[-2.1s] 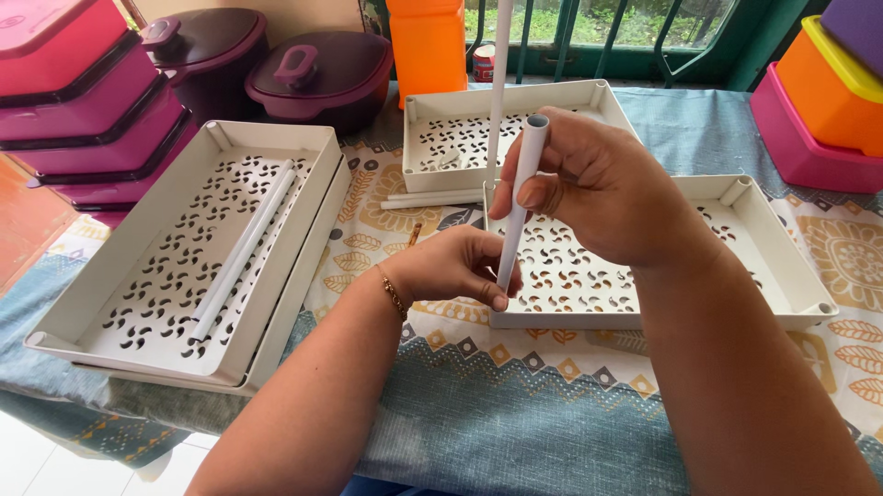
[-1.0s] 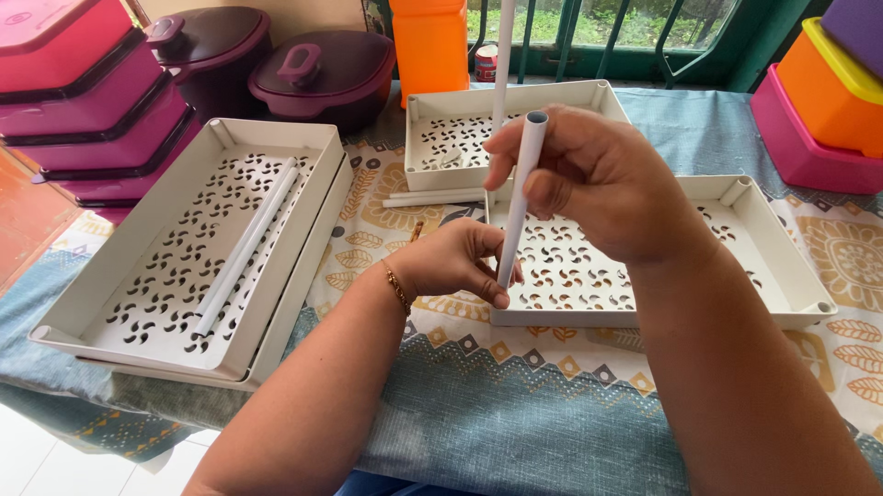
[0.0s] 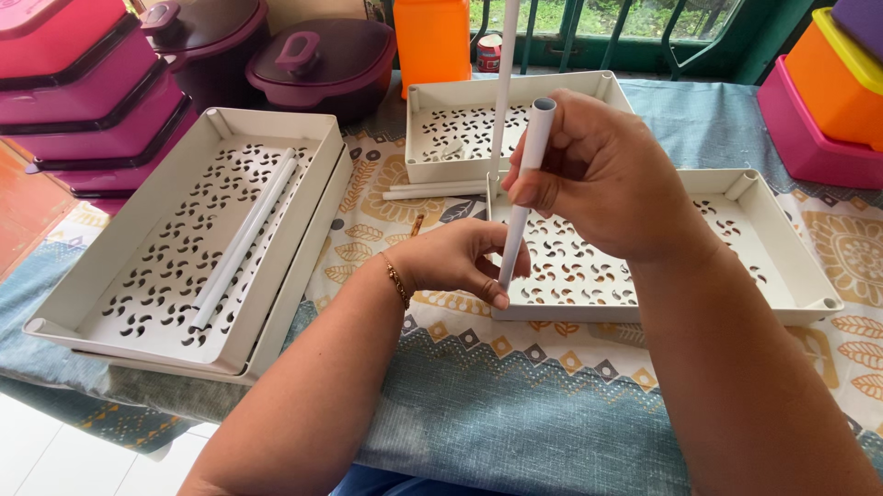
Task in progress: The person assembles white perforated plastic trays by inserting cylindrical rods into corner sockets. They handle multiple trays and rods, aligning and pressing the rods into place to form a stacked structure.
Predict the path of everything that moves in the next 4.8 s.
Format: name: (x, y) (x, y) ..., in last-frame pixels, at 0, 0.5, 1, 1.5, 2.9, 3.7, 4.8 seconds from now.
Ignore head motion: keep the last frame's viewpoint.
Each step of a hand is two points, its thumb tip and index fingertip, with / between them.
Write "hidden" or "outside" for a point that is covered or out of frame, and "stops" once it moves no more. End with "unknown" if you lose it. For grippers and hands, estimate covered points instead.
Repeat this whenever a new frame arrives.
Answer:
right hand: (513, 182)/(523, 165) (527, 181)/(512, 170) (517, 188)/(511, 163) (523, 178)/(521, 166) (531, 157)/(539, 136) (534, 147)/(528, 124) (537, 142)/(513, 98)

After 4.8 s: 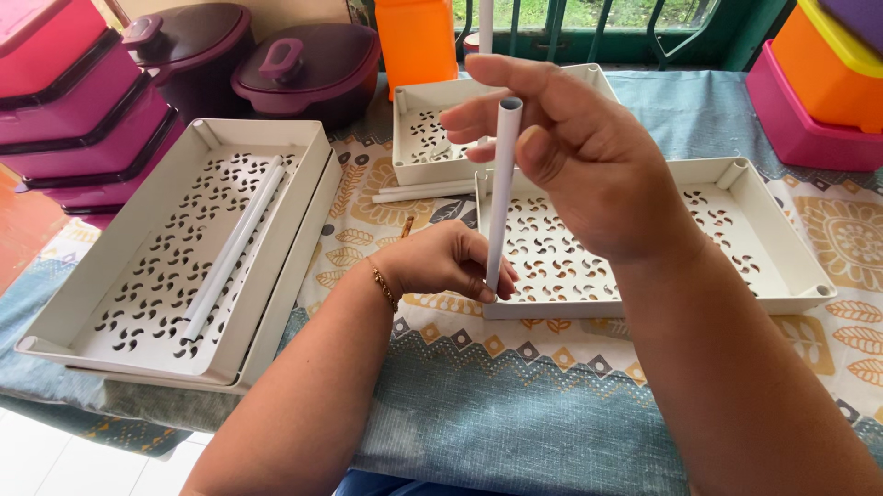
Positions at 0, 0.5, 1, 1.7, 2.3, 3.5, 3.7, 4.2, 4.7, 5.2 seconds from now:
right hand: (510, 144)/(486, 100) (483, 154)/(513, 126) (509, 144)/(498, 139) (504, 145)/(489, 137) (514, 157)/(493, 118) (489, 178)/(499, 148) (512, 152)/(494, 133) (490, 163)/(504, 147) (503, 157)/(491, 143) (507, 156)/(487, 113)

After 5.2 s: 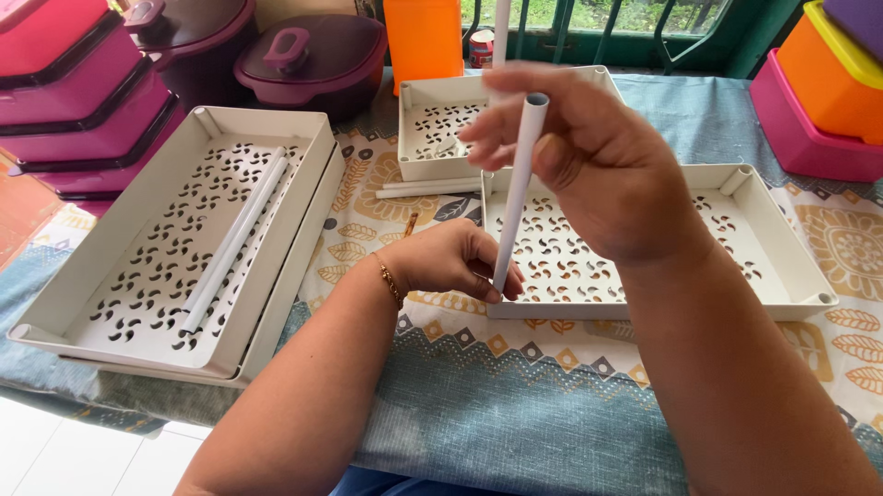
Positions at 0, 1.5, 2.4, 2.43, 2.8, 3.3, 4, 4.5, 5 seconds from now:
right hand: (529, 151)/(509, 106) (497, 183)/(510, 129) (524, 159)/(500, 136) (521, 159)/(504, 139) (503, 163)/(515, 151) (504, 168)/(514, 143) (514, 165)/(513, 145) (530, 154)/(498, 144) (517, 184)/(510, 140)

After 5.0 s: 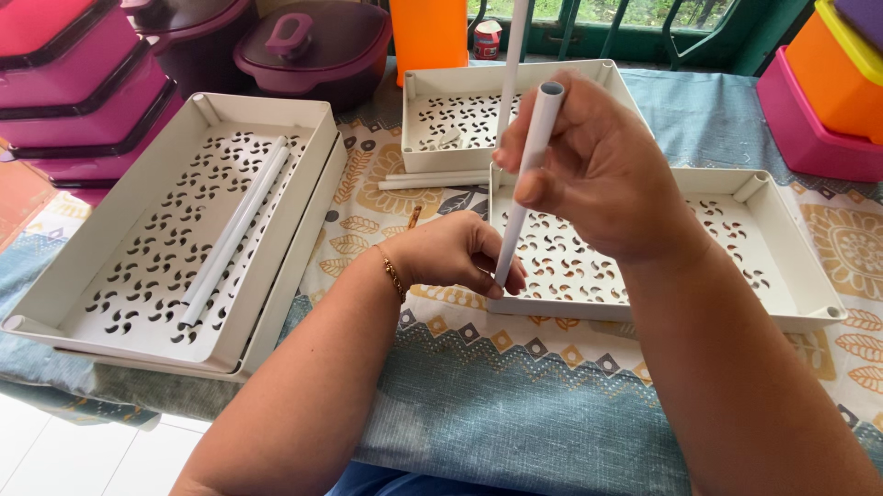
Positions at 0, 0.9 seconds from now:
left hand: (495, 297)/(520, 283) (515, 261)/(551, 223)
right hand: (528, 177)/(520, 132) (631, 68)/outside

